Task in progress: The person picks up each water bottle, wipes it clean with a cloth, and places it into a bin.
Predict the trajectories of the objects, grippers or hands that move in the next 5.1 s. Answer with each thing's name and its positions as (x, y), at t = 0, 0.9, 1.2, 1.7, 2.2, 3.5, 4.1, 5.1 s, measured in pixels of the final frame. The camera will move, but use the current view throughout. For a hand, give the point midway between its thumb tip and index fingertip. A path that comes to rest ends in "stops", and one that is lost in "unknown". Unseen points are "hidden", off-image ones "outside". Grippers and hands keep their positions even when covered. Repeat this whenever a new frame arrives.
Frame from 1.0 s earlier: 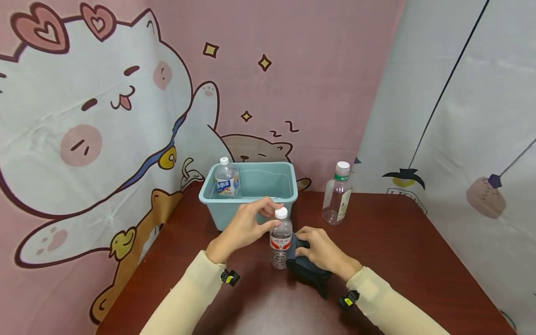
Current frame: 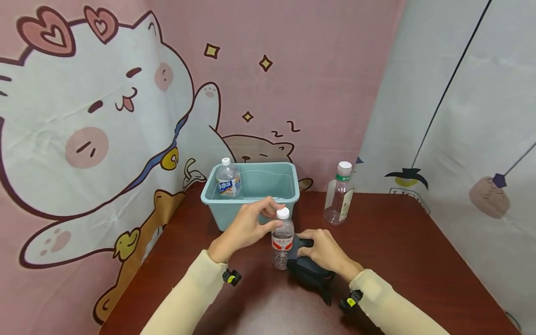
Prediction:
dark gray cloth: (308, 265) (300, 240) (300, 241) (305, 248) (309, 267) (307, 262) (303, 243) (301, 242)
right hand: (300, 246) (294, 221) (294, 223) (299, 232) (300, 251) (299, 242) (297, 225) (296, 223)

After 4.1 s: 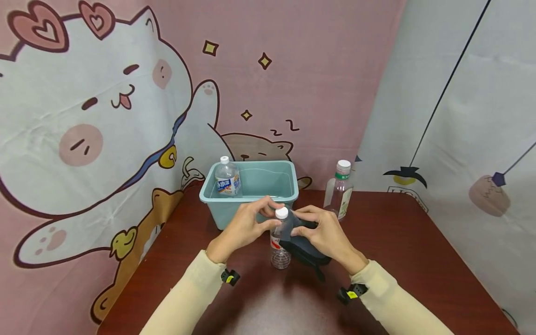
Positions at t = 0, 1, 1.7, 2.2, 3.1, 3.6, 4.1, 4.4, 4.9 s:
dark gray cloth: (302, 242) (301, 241) (307, 239) (314, 235) (316, 235) (304, 233) (303, 242) (306, 255) (308, 272)
right hand: (296, 223) (295, 222) (302, 220) (311, 216) (313, 216) (299, 212) (299, 223) (301, 237) (300, 257)

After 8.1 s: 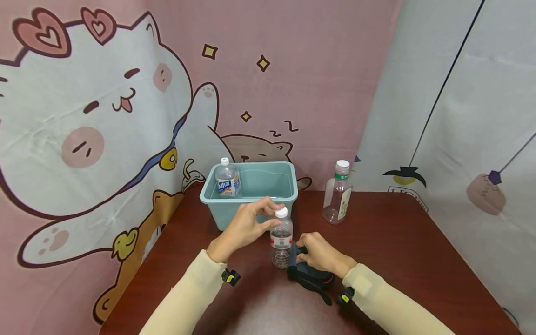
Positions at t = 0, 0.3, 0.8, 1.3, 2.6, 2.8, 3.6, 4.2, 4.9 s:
dark gray cloth: (308, 273) (308, 272) (307, 256) (300, 237) (304, 245) (306, 252) (308, 273) (309, 267) (307, 246)
right hand: (300, 257) (299, 254) (300, 236) (295, 219) (300, 228) (301, 235) (301, 259) (301, 248) (299, 226)

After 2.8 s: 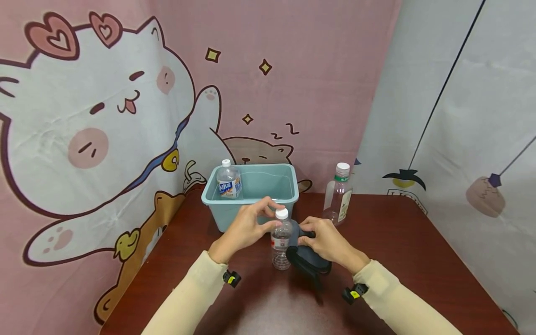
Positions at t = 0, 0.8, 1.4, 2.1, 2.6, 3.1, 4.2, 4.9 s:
small clear bottle with red label: (281, 241) (282, 240) (282, 240) (281, 241) (279, 240) (279, 237) (265, 160) (252, 170)
dark gray cloth: (307, 254) (309, 275) (310, 269) (307, 247) (301, 238) (308, 234) (323, 233) (326, 235)
left hand: (289, 218) (289, 218) (290, 218) (289, 218) (288, 218) (289, 213) (269, 131) (259, 147)
right hand: (301, 237) (301, 261) (301, 250) (300, 228) (294, 219) (304, 217) (322, 215) (324, 217)

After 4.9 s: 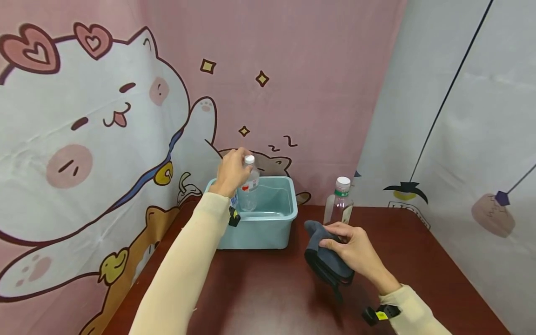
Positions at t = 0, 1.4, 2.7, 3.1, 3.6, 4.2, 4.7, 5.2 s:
dark gray cloth: (327, 256) (334, 261) (365, 258) (370, 259) (367, 257) (352, 257) (338, 259) (322, 256)
clear bottle with green neck band: (338, 208) (338, 208) (339, 211) (340, 212) (333, 226) (310, 242) (286, 250) (282, 254)
left hand: (256, 161) (258, 171) (355, 186) (356, 188) (351, 199) (327, 212) (301, 217) (294, 225)
right hand: (325, 237) (331, 242) (366, 238) (371, 238) (368, 236) (354, 238) (338, 240) (321, 237)

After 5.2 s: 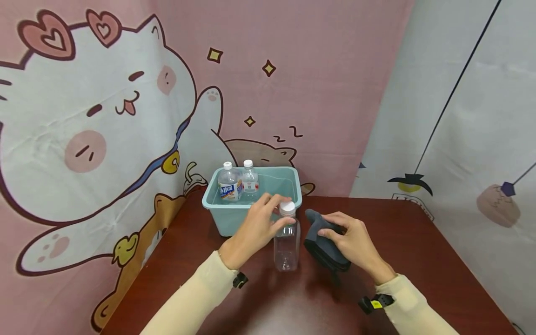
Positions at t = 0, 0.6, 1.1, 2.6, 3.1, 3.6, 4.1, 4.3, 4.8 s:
dark gray cloth: (325, 243) (307, 240) (306, 242) (317, 274) (314, 249) (309, 239) (306, 235) (307, 239) (315, 251)
right hand: (324, 224) (305, 220) (307, 226) (310, 255) (313, 233) (307, 220) (306, 215) (306, 221) (312, 237)

